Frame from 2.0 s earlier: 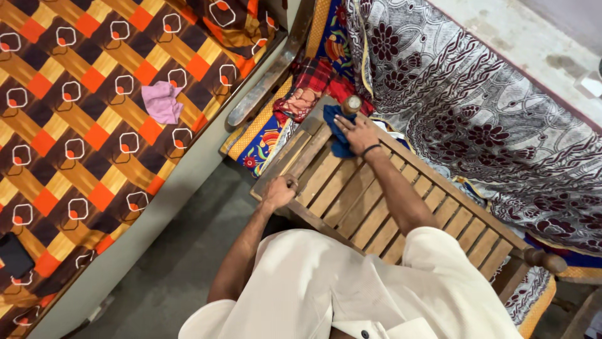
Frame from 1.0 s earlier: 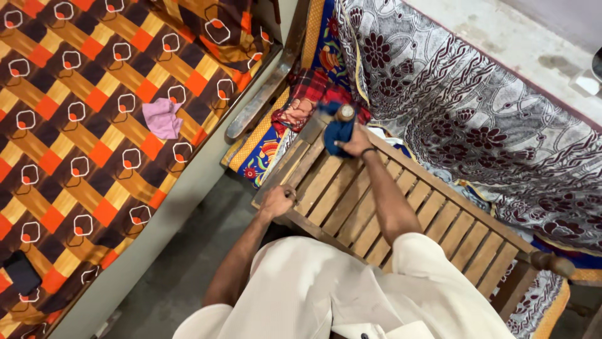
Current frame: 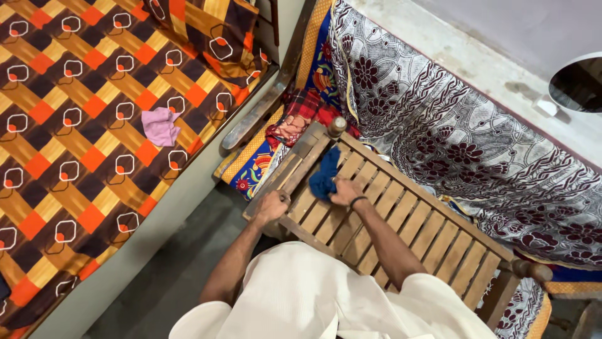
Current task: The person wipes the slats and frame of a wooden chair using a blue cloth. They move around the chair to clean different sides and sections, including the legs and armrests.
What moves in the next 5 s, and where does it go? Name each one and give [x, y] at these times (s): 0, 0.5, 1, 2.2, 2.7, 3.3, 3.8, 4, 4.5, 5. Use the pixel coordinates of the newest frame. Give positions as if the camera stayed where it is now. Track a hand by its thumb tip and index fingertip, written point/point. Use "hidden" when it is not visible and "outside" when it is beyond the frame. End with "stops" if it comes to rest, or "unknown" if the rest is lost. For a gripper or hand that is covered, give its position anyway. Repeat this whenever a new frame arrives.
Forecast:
blue cloth: [325, 176] [326, 186] [341, 97] [329, 146] [337, 188] [355, 215] [362, 201] [356, 199] [360, 200] [354, 211]
right hand: [332, 195]/[335, 183] [336, 180]/[337, 179] [326, 122]/[332, 104] [329, 168]/[331, 156] [335, 211]/[336, 206] [374, 210]/[378, 212] [383, 212]/[387, 198] [368, 218]/[375, 201] [344, 228]/[349, 179] [347, 227]/[350, 202]

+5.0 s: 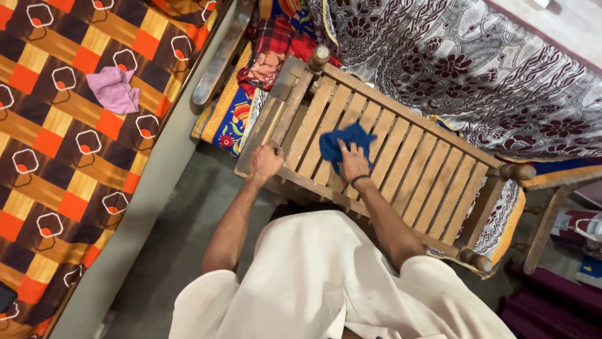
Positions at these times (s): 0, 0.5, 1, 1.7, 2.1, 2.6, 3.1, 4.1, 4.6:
blue cloth: [344, 148] [340, 164] [361, 172] [372, 182] [376, 132] [333, 80] [356, 89] [465, 147] [412, 118]
left hand: [281, 150]/[278, 149] [278, 150]/[275, 148] [273, 150]/[266, 144] [269, 154]/[262, 148] [278, 150]/[272, 144] [282, 152]/[276, 148] [281, 153]/[276, 153] [275, 149]/[270, 148] [279, 151]/[272, 150]
right hand: [339, 165]/[339, 139] [332, 189]/[327, 153] [370, 190]/[355, 176] [376, 196]/[371, 177] [378, 129]/[383, 121] [330, 84]/[338, 62] [358, 101]/[364, 73] [443, 140]/[470, 133] [381, 117]/[405, 96]

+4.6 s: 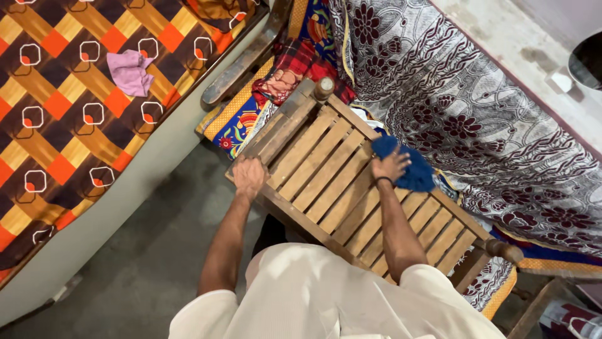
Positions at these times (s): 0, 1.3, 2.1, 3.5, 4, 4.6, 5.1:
blue cloth: [405, 164] [374, 145] [435, 230] [396, 176] [342, 120] [385, 151] [452, 226]
right hand: [374, 156]/[402, 141] [362, 162]/[380, 145] [423, 242]/[437, 243] [379, 158]/[390, 156] [322, 131]/[334, 102] [377, 161]/[379, 137] [433, 232]/[463, 209]

